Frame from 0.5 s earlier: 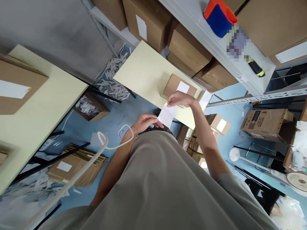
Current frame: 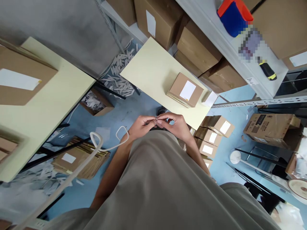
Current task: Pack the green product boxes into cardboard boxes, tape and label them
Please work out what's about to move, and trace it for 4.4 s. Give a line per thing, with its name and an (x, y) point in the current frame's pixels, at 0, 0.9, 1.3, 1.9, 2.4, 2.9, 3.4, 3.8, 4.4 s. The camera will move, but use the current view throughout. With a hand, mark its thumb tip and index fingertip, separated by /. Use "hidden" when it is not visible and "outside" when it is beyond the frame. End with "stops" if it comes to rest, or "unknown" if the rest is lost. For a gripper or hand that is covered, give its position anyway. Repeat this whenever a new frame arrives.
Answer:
white adhesive label: (157, 119) (178, 106) (193, 107) (196, 94) (199, 86) (187, 88) (189, 93) (188, 92) (189, 90)
white label backing paper: hidden (154, 105) (120, 59) hidden hidden hidden hidden hidden hidden
left hand: (160, 121)/(160, 127) (143, 102)/(144, 106) (118, 64)/(124, 67) unknown
right hand: (158, 120)/(156, 121) (192, 105)/(191, 108) (199, 104)/(198, 108) (203, 94)/(200, 98) (199, 95)/(196, 95) (186, 99)/(184, 97) (194, 95)/(190, 98) (190, 96)/(188, 99) (194, 90)/(193, 96)

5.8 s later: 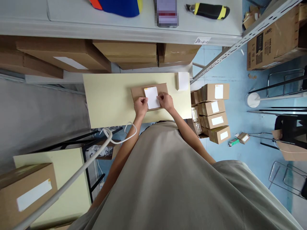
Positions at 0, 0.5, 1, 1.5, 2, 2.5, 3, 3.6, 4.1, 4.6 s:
right hand: (157, 96)/(158, 98) (157, 96)/(158, 98) (158, 96)/(158, 98) (158, 96)/(158, 98) (158, 97)/(158, 99) (159, 104)/(160, 101) (158, 98)/(159, 99) (157, 94)/(159, 96) (155, 92)/(159, 94) (151, 96)/(156, 97)

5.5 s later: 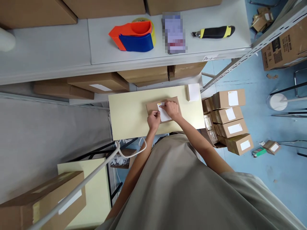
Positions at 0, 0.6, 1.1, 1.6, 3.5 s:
white adhesive label: (164, 112) (164, 111) (164, 110) (169, 109) (229, 138)
small taped cardboard box: (163, 109) (163, 109) (163, 109) (168, 119) (233, 146)
right hand: (161, 105)/(165, 105) (161, 112)/(163, 111) (177, 120)/(182, 115) (182, 116)/(182, 112) (236, 149)/(231, 150)

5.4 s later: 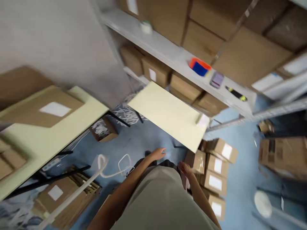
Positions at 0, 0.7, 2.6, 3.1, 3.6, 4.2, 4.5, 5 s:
green and pink product box: hidden outside outside outside outside outside (60, 205) (118, 111)
left hand: (165, 153)/(167, 150) (71, 159)/(74, 155) outside unknown
right hand: (180, 160)/(181, 162) (89, 136)/(91, 136) outside outside outside/(106, 222) (73, 225)/(83, 207) (83, 182)/(90, 167) (131, 114)/(138, 106)

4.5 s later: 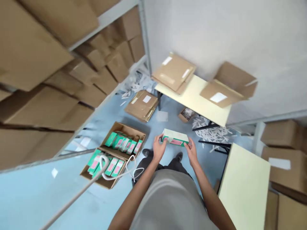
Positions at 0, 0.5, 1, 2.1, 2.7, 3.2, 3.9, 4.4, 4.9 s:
green and pink product box: (175, 137) (258, 162) (291, 182) outside (302, 205) (297, 206) (300, 204) (296, 204) (290, 204)
left hand: (166, 138)/(165, 135) (247, 150)/(246, 146) (260, 173)/(259, 170) (275, 170)/(273, 171) (268, 183)/(267, 185) (265, 179)/(263, 181) (269, 178)/(267, 182) (261, 184)/(262, 182) (262, 177)/(260, 181)
right hand: (185, 142)/(188, 136) (250, 169)/(253, 168) (298, 187)/(299, 180) outside outside outside/(303, 219) outside/(306, 211) outside/(304, 209) (299, 212)/(298, 208)

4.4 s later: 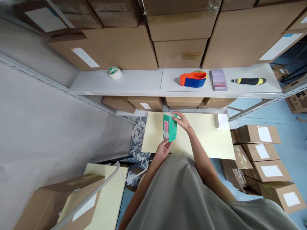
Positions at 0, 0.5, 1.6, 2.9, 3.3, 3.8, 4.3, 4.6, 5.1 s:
left hand: (169, 140)/(167, 136) (163, 138)/(167, 139) (172, 141)/(169, 141) (171, 138)/(170, 139) (167, 137)/(167, 137) (160, 128)/(164, 129) (164, 132)/(165, 133) (168, 138)/(164, 137) (170, 124)/(162, 115)
right hand: (172, 117)/(171, 115) (175, 118)/(173, 116) (174, 119)/(175, 117) (178, 115)/(178, 116) (179, 118)/(181, 115) (175, 142)/(173, 137) (171, 140)/(170, 135) (181, 113)/(182, 114) (176, 127)/(175, 137)

